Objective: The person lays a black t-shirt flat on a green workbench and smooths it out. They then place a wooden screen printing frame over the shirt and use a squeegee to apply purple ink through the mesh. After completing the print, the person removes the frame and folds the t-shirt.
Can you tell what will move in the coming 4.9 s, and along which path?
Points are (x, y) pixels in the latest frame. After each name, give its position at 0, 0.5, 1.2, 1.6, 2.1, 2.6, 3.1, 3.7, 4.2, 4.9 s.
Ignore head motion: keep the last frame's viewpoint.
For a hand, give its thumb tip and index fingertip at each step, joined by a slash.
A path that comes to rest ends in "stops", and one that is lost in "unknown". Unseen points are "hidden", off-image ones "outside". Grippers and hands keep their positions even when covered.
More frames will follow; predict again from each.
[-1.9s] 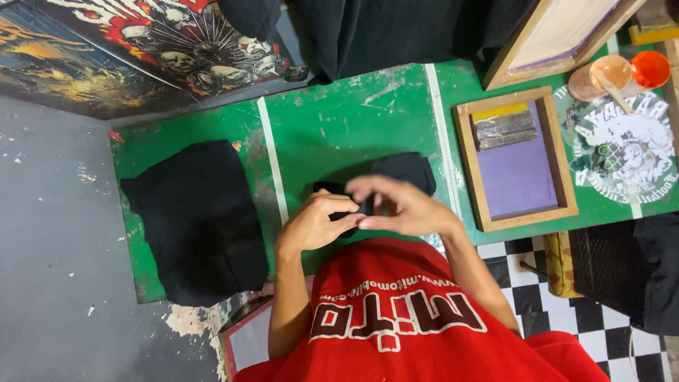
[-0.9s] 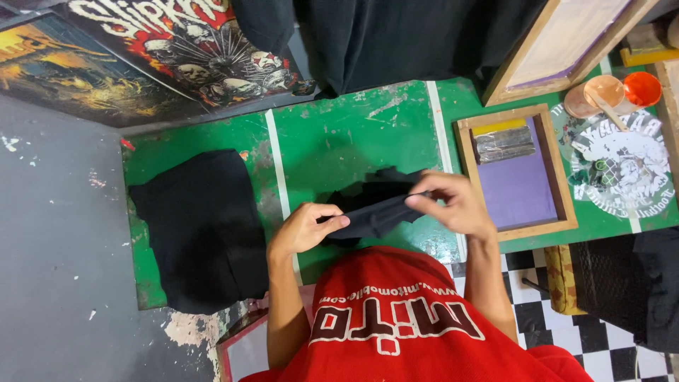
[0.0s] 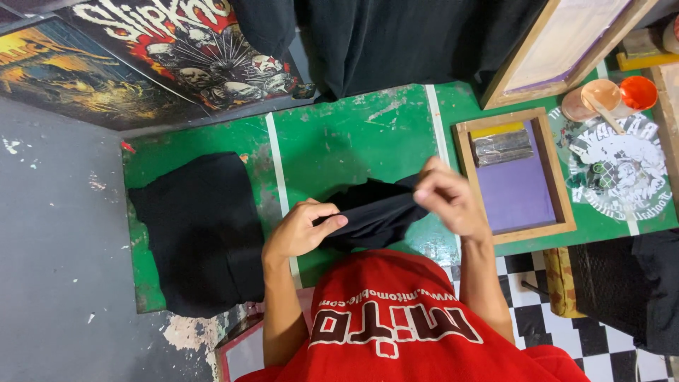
black t-shirt: (373, 213) (371, 202) (377, 205) (359, 202) (363, 204) (379, 191) (386, 188) (344, 171) (314, 184) (351, 175)
left hand: (346, 221)/(335, 222) (353, 217)/(348, 217) (322, 218)/(318, 215) (333, 208)/(340, 194) (340, 189)/(331, 170) (369, 186)/(363, 167) (352, 190)/(345, 179) (303, 196)/(297, 187) (379, 184)/(377, 176) (354, 186)/(354, 180)
right hand: (419, 196)/(424, 199) (374, 217)/(368, 173) (478, 160)/(478, 160) (340, 216)/(330, 176) (349, 175)/(349, 180) (382, 158)/(379, 130) (462, 140)/(475, 124) (469, 138)/(479, 132) (380, 180)/(384, 170) (441, 160)/(445, 151)

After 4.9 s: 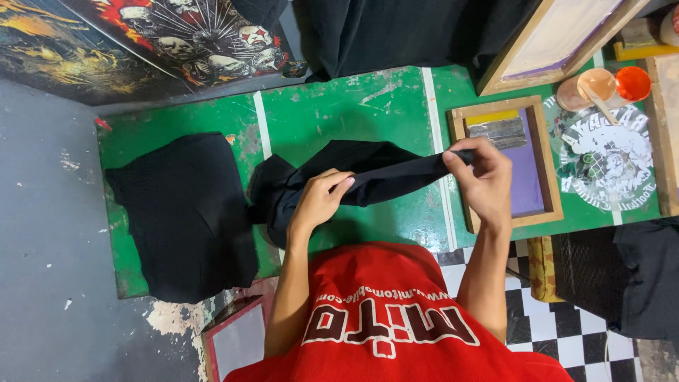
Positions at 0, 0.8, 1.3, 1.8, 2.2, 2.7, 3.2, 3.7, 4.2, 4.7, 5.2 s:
black t-shirt: (350, 170) (327, 175) (329, 172) (343, 179) (340, 170) (342, 174) (346, 179) (350, 184) (344, 166) (346, 173) (350, 157)
left hand: (352, 181)/(352, 175) (358, 194)/(358, 187) (361, 199)/(360, 194) (345, 200)/(344, 199) (347, 198)/(343, 195) (343, 214)/(340, 211) (328, 206)/(325, 203) (300, 185)/(313, 178) (354, 186)/(333, 155) (309, 169)/(311, 164) (306, 184)/(303, 175)
right hand: (444, 158)/(450, 149) (375, 185)/(378, 176) (365, 203)/(363, 186) (392, 176)/(393, 173) (357, 201)/(348, 185) (354, 209)/(349, 202) (354, 210)/(356, 202) (379, 190)/(372, 189) (355, 177)/(352, 151) (381, 175)/(376, 150) (409, 162)/(408, 162)

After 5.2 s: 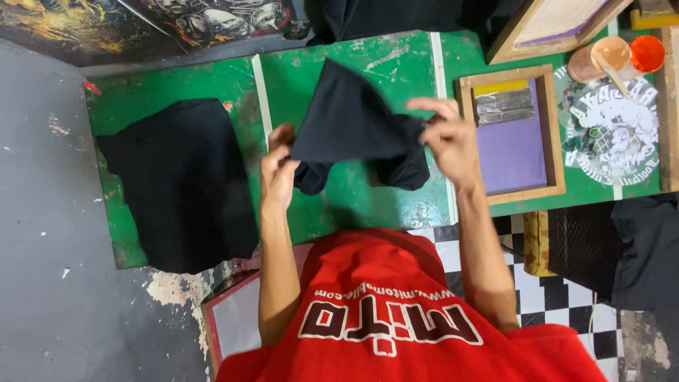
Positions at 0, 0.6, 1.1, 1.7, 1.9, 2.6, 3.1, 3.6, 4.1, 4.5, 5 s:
black t-shirt: (350, 127) (353, 128) (356, 137) (356, 138) (357, 141) (371, 144) (356, 151) (375, 133) (376, 133) (357, 126) (366, 125)
left hand: (302, 156)/(299, 146) (329, 168)/(333, 155) (348, 190)/(353, 155) (348, 188)/(335, 144) (349, 187)/(331, 143) (335, 162)/(311, 129) (405, 168)/(396, 151) (396, 152)/(385, 151) (370, 147)/(375, 135) (413, 177)/(413, 171) (358, 158)/(351, 140)
right hand: (415, 135)/(413, 135) (425, 163)/(411, 158) (382, 176)/(365, 179) (371, 168)/(370, 163) (382, 166)/(381, 159) (418, 162)/(414, 149) (407, 163)/(401, 137) (408, 140)/(411, 140) (441, 117)/(439, 116) (416, 157)/(420, 139) (498, 133)/(490, 131)

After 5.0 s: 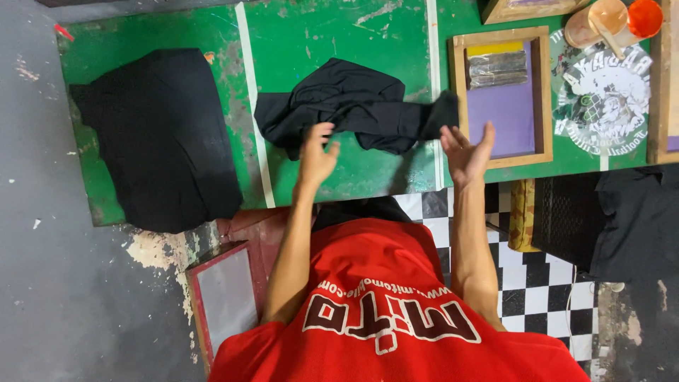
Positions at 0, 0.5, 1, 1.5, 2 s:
black t-shirt: (348, 109) (348, 117) (357, 204) (364, 168) (359, 182)
left hand: (338, 144)/(331, 125) (319, 173)/(315, 147) (308, 207)/(312, 195) (292, 165)/(286, 158) (266, 194)/(263, 188)
right hand: (483, 124)/(476, 121) (379, 158)/(381, 116) (402, 202)/(400, 180) (438, 148)/(435, 141) (456, 159)/(457, 152)

